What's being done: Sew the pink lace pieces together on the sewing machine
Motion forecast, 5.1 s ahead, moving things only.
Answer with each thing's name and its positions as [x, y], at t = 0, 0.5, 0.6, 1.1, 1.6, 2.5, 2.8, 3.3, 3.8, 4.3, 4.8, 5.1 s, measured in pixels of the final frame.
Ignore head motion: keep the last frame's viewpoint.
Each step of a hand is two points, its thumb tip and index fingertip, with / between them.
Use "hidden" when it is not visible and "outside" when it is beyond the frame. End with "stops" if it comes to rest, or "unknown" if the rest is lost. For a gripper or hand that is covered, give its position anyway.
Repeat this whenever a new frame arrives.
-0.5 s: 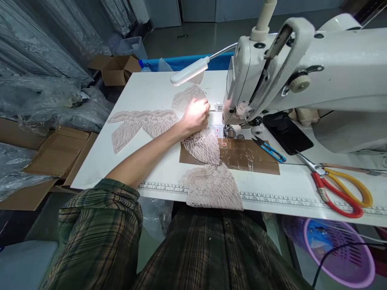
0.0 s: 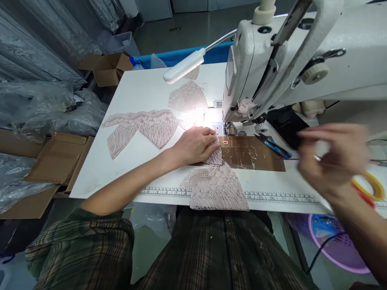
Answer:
pink lace piece: [216, 188] [216, 188] [216, 188] [216, 188] [216, 188] [216, 188] [216, 188] [209, 161] [207, 165] [205, 162] stops
pink lace piece: [206, 141] [208, 129] [207, 129] [205, 121] [203, 117] stops
left hand: [218, 140]/[215, 142] [216, 127]/[217, 130] [214, 129]/[219, 131] [221, 136]/[222, 129] [220, 130]/[224, 128] [216, 134]/[223, 136] [224, 149]/[218, 151] [215, 154]/[220, 136] [224, 151]/[222, 152] [218, 144]/[214, 136] stops

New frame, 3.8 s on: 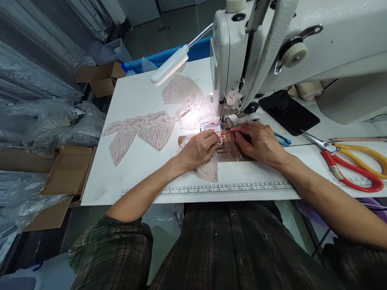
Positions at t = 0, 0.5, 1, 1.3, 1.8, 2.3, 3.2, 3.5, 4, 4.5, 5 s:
pink lace piece: [206, 161] [204, 158] [202, 160] [202, 159] [201, 157] [199, 159] [199, 160] [198, 161] [198, 162] [197, 161] [198, 153]
left hand: [222, 146]/[220, 147] [215, 140]/[210, 132] [218, 140]/[213, 132] [216, 139]/[211, 130] [213, 142]/[213, 132] [217, 142]/[211, 133] [218, 143]/[212, 134] [218, 143]/[212, 135] [217, 143]/[213, 135] [217, 145]/[213, 136] [197, 134]/[205, 137]
right hand: [237, 136]/[229, 133] [222, 140]/[218, 138] [221, 137]/[223, 137] [220, 141]/[220, 140] [221, 137]/[223, 138] [225, 135]/[227, 135] [218, 141]/[221, 141] [217, 140]/[224, 143] [217, 141]/[223, 143] [221, 136]/[226, 138] [205, 152]/[214, 152]

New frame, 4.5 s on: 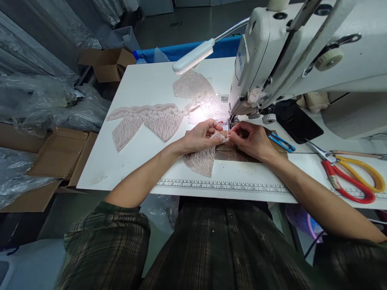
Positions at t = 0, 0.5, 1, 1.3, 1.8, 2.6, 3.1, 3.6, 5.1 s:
pink lace piece: [203, 156] [206, 148] [184, 122] [187, 119] [190, 121] [191, 143] [212, 158] [206, 157] [200, 153]
left hand: [224, 142]/[222, 134] [207, 130]/[213, 133] [174, 102]/[169, 108] [178, 102]/[168, 100] [178, 104]/[163, 101] [190, 125]/[188, 115] [223, 145]/[224, 140] [238, 156]/[239, 152] [228, 156]/[229, 157]
right hand: [229, 135]/[233, 137] [213, 148]/[221, 149] [190, 108]/[195, 113] [198, 97]/[200, 104] [200, 102]/[201, 110] [197, 141]/[202, 139] [236, 149]/[236, 152] [243, 155]/[244, 152] [240, 158]/[242, 160]

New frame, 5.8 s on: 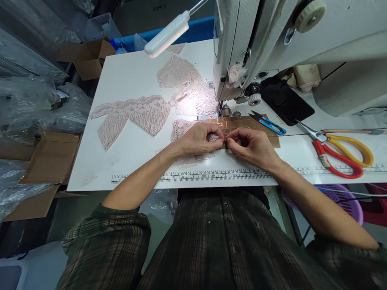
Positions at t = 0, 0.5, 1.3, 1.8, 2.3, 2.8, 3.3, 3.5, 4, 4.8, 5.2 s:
pink lace piece: [190, 147] [192, 150] [195, 154] [193, 155] [193, 155] [191, 155] [190, 161] [195, 155] [196, 157] [192, 156] [197, 155]
left hand: [220, 144]/[220, 146] [224, 147]/[222, 149] [223, 144]/[220, 147] [224, 146]/[220, 148] [222, 147]/[221, 147] [225, 147]/[223, 146] [221, 156]/[214, 155] [223, 150]/[223, 143] [225, 146]/[225, 132] [220, 145]/[216, 149] [225, 141]/[223, 143]
right hand: [227, 143]/[227, 145] [233, 143]/[233, 144] [236, 139]/[231, 136] [231, 142]/[231, 144] [228, 148]/[228, 145] [225, 141]/[231, 145] [241, 147]/[235, 147] [261, 131]/[263, 126] [222, 140]/[227, 144] [250, 146]/[248, 146] [230, 143]/[228, 137]

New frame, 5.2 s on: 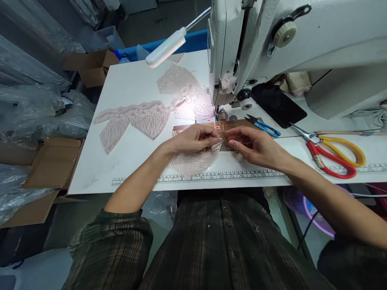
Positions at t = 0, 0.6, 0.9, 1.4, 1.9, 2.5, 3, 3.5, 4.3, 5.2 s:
pink lace piece: [195, 157] [201, 152] [201, 149] [208, 149] [206, 155] [198, 146] [197, 148] [196, 147] [198, 143] [193, 148]
left hand: [221, 143]/[220, 145] [199, 135]/[199, 131] [208, 150]/[205, 146] [206, 138]/[202, 130] [205, 140]/[200, 122] [198, 125]/[190, 114] [202, 127]/[192, 113] [201, 127]/[192, 115] [218, 170]/[232, 166] [201, 124]/[201, 117]
right hand: [227, 145]/[225, 140] [240, 135]/[243, 146] [245, 135]/[244, 138] [220, 146]/[214, 136] [207, 138]/[204, 132] [205, 125]/[202, 124] [203, 127]/[205, 131] [204, 123]/[208, 128] [204, 128]/[203, 136] [210, 135]/[215, 137]

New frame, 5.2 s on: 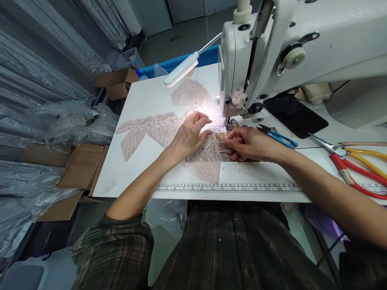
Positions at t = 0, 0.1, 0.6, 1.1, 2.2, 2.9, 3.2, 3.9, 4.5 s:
pink lace piece: [204, 158] [205, 161] [209, 164] [209, 164] [203, 173] [208, 181] [207, 174] [211, 167] [201, 160]
left hand: [212, 135]/[212, 127] [218, 139]/[214, 136] [214, 147]/[222, 150] [225, 148]/[219, 141] [224, 160]/[220, 166] [226, 169]/[228, 170] [224, 172]/[224, 173] [214, 170]/[212, 171] [196, 175]/[198, 165]
right hand: [221, 145]/[227, 147] [229, 142]/[233, 145] [235, 140]/[230, 140] [226, 147]/[226, 147] [229, 162]/[231, 162] [236, 178]/[234, 183] [246, 172]/[241, 176] [234, 165]/[227, 170] [222, 163]/[224, 161]

